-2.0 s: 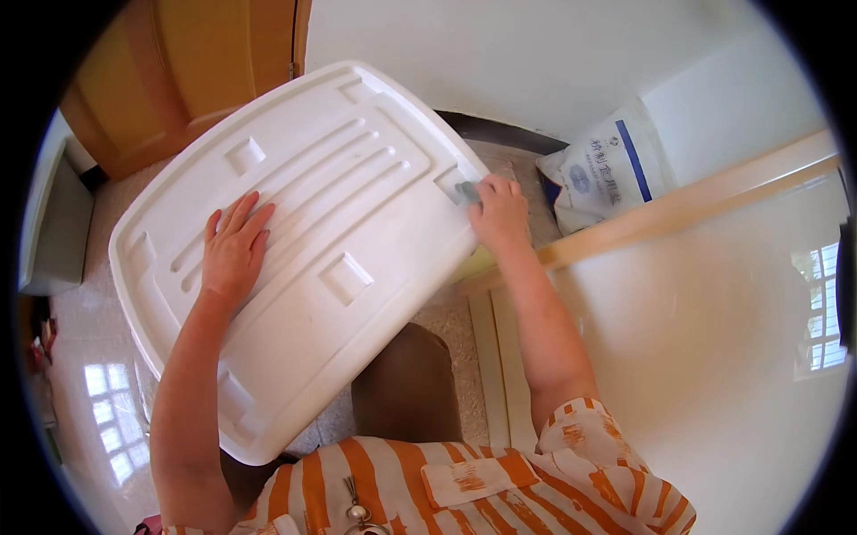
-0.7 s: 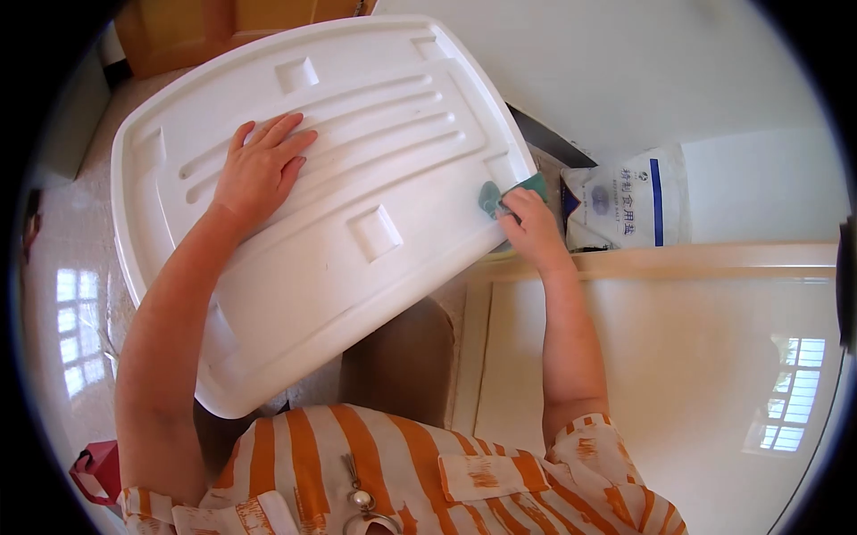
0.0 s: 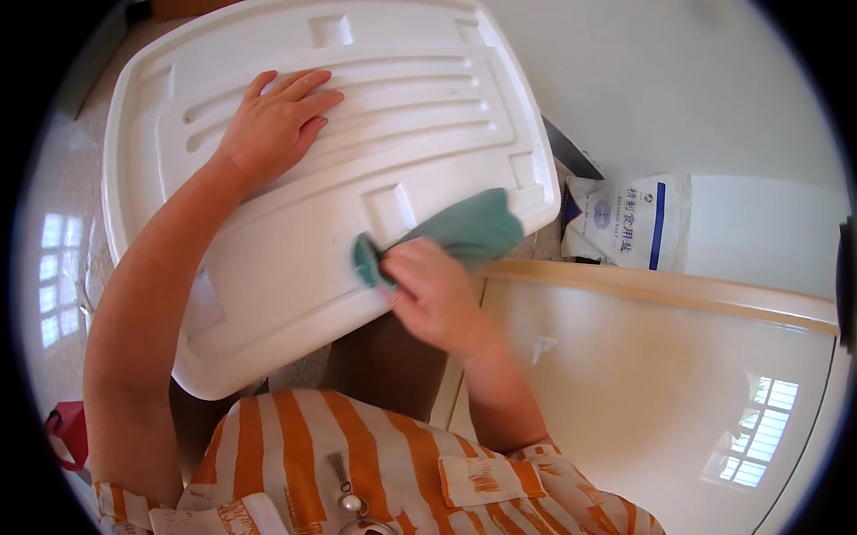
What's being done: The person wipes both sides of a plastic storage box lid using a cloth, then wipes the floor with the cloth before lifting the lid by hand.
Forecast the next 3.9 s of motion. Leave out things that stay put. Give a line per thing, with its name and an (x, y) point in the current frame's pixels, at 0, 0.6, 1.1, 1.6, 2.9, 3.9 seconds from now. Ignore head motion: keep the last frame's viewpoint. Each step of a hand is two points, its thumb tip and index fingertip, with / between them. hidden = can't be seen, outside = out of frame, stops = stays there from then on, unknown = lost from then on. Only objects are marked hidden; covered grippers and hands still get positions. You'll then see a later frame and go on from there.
white plastic storage box lid: (328, 154) (331, 153) (324, 153) (311, 163) (299, 172) (296, 182)
green cloth: (449, 238) (588, 261) (496, 220) (414, 260) (390, 273) (342, 292)
right hand: (395, 293)/(394, 274) (657, 236)/(658, 225) (513, 223)/(499, 215) (433, 258)/(419, 256) (395, 275)/(381, 269) (367, 287)/(354, 286)

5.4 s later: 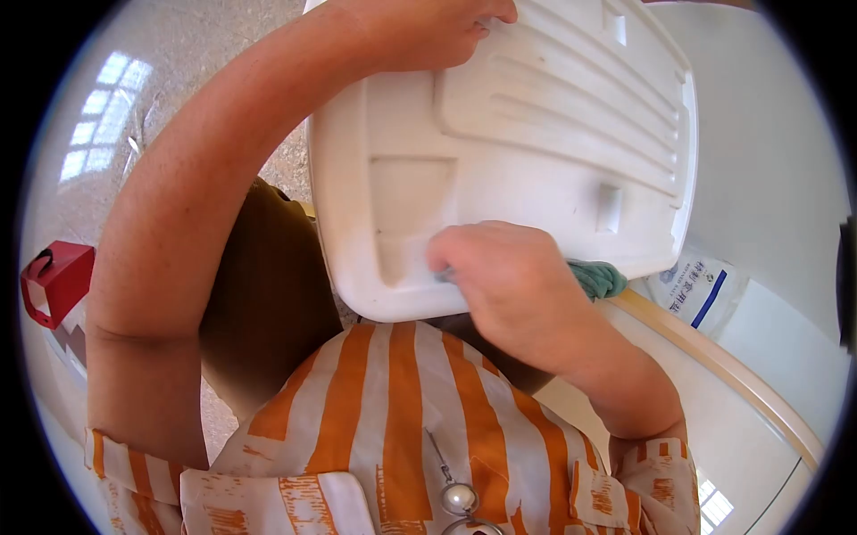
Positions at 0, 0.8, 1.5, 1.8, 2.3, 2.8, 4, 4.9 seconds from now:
white plastic storage box lid: (529, 118) (527, 120) (573, 125) (595, 113) (607, 117) (606, 128) (610, 121) (614, 121)
green cloth: (587, 278) (522, 296) (610, 285) (599, 288) (582, 303) (631, 282) hidden (574, 268)
left hand: (481, 23)/(499, 15) (477, 25)/(488, 23) (485, 29)/(513, 19) (498, 36)/(525, 27) (509, 37)/(533, 33) (501, 39)/(527, 36) (493, 40)/(524, 32) (493, 43)/(527, 34)
right hand: (463, 268)/(450, 265) (541, 271)/(557, 251) (496, 272)/(487, 255) (450, 315)/(439, 307) (603, 249)/(614, 244) (695, 256)/(688, 258) (528, 216)/(532, 203) (608, 261)/(598, 246)

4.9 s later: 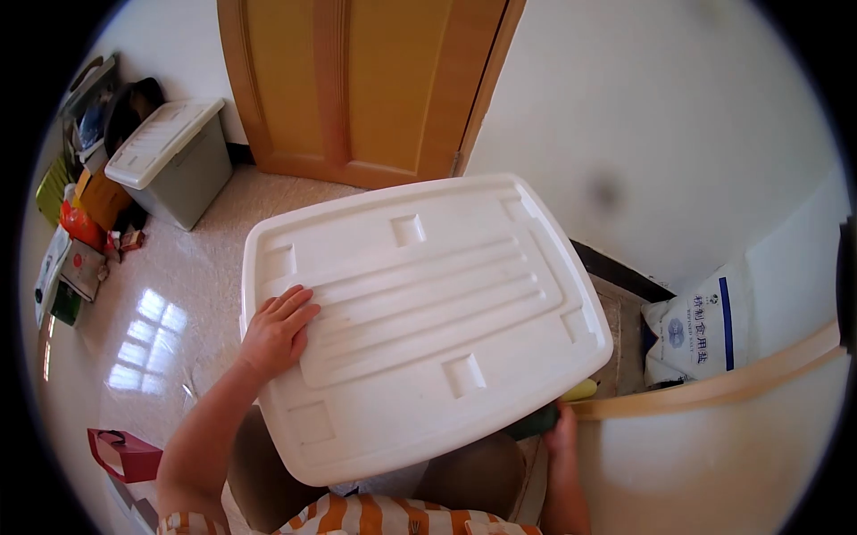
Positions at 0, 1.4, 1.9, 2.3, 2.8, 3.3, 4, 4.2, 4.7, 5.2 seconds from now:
green cloth: (533, 423) (490, 229) (446, 231) (523, 215) (519, 225) (504, 227) (536, 242) (559, 273) (587, 358) (551, 446)
left hand: (300, 327)/(314, 309) (277, 312)/(276, 294) (278, 313)/(277, 294) (278, 314)/(279, 295) (279, 314)/(278, 295) (275, 312)/(275, 294) (273, 311)/(275, 294) (272, 311)/(274, 292) (275, 310)/(276, 292) (269, 304)/(273, 288)
right hand: (563, 397)/(549, 389) (499, 230)/(485, 219) (412, 232)/(408, 214) (520, 216)/(518, 211) (519, 222)/(512, 217) (492, 228)/(487, 219) (537, 233)/(523, 221) (559, 267)/(554, 256) (598, 352)/(600, 348) (581, 446)/(574, 447)

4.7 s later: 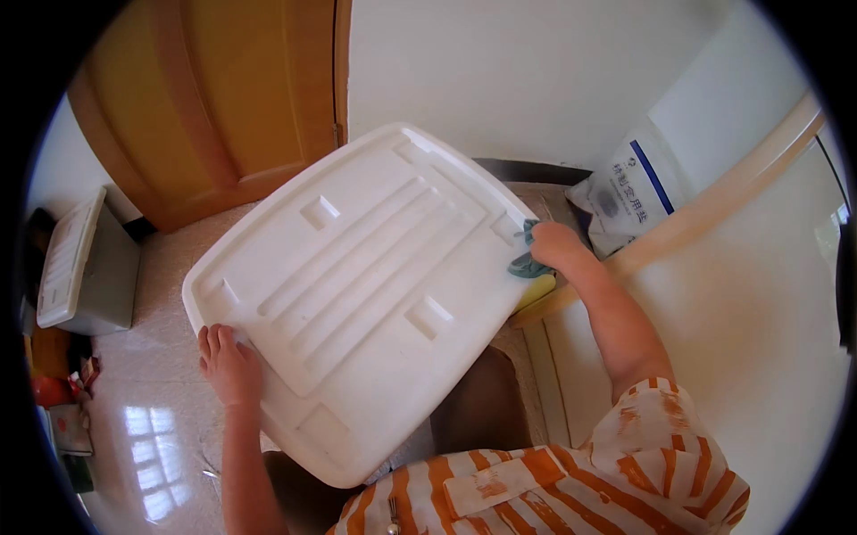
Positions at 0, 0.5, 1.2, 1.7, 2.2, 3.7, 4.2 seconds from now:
green cloth: (532, 254) (538, 346) (556, 312) (535, 223) (538, 244) (440, 305) (495, 236)
right hand: (539, 245)/(539, 241) (565, 333)/(560, 337) (586, 272)/(579, 277) (498, 228)/(502, 216) (503, 223)/(495, 215) (394, 351)/(383, 348) (467, 264)/(462, 252)

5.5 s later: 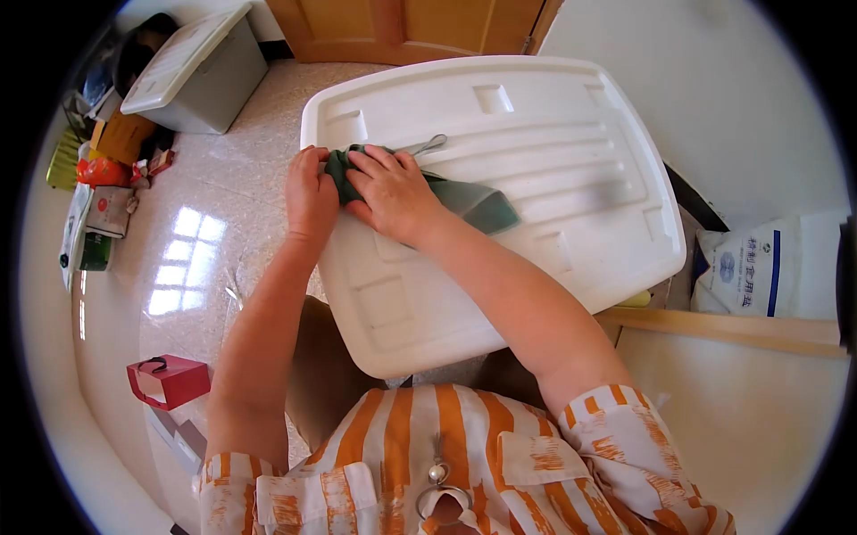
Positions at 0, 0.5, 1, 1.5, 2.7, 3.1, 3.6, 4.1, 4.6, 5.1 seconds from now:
white plastic storage box lid: (489, 194) (483, 197) (487, 197) (479, 196) (475, 198) (471, 202) (468, 203) (479, 209) (512, 186) (509, 180)
green cloth: (442, 198) (461, 288) (455, 256) (455, 242) (462, 239) (459, 241) (458, 249) (467, 243) (540, 235) (678, 208)
left hand: (321, 174)/(328, 156) (322, 173)/(331, 160) (324, 174)/(335, 162) (331, 174)/(340, 164) (330, 173)/(341, 170) (335, 172)/(345, 170) (337, 171)/(344, 173) (338, 171)/(343, 167) (318, 178)/(329, 172) (324, 177)/(329, 177)
right hand: (355, 204)/(357, 177) (433, 334)/(424, 317) (372, 274)/(371, 273) (371, 280)/(368, 273) (382, 314)/(380, 294) (381, 307)/(378, 296) (378, 302)/(375, 296) (382, 310)/(380, 294) (463, 264)/(471, 257) (705, 159)/(705, 159)

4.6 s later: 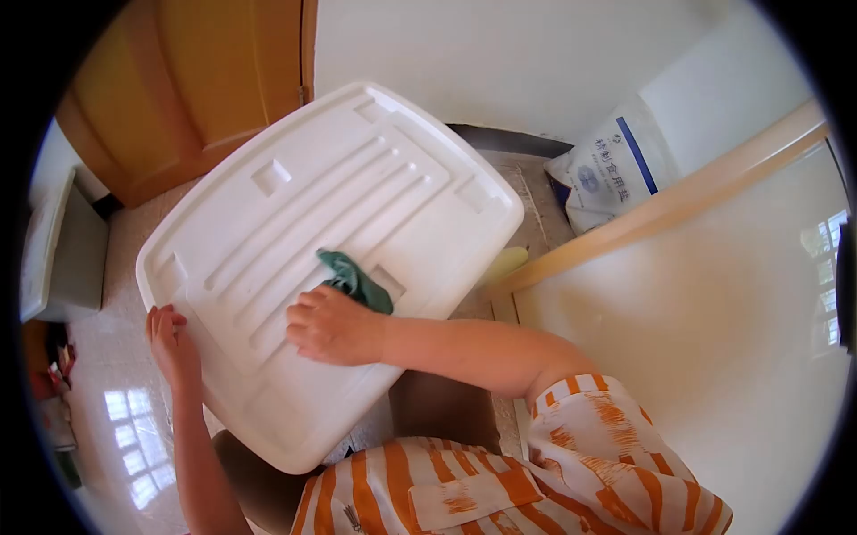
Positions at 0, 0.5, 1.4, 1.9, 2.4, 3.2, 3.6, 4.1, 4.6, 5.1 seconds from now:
white plastic storage box lid: (324, 247) (323, 241) (319, 245) (318, 246) (323, 247) (311, 247) (352, 238) (369, 228) (378, 224) (388, 216)
green cloth: (355, 284) (482, 172) (521, 224) (469, 201) (515, 232) (503, 227) (506, 225) stops
left hand: (174, 334)/(179, 325) (178, 330)/(181, 328) (179, 326)/(180, 329) (180, 329)/(180, 330) (180, 328)/(180, 330) (177, 323)/(180, 316) (442, 171)/(450, 149) (465, 165)/(469, 150) (467, 165)/(472, 150) (429, 174)/(437, 157)
right hand: (306, 347)/(308, 338) (485, 110)/(487, 109) (529, 212)/(522, 201) (463, 159)/(457, 151) (523, 212)/(524, 200) (499, 199)/(503, 180) (500, 196)/(503, 180) (500, 196)/(506, 180) (501, 196)/(507, 180) (511, 194)/(515, 177)

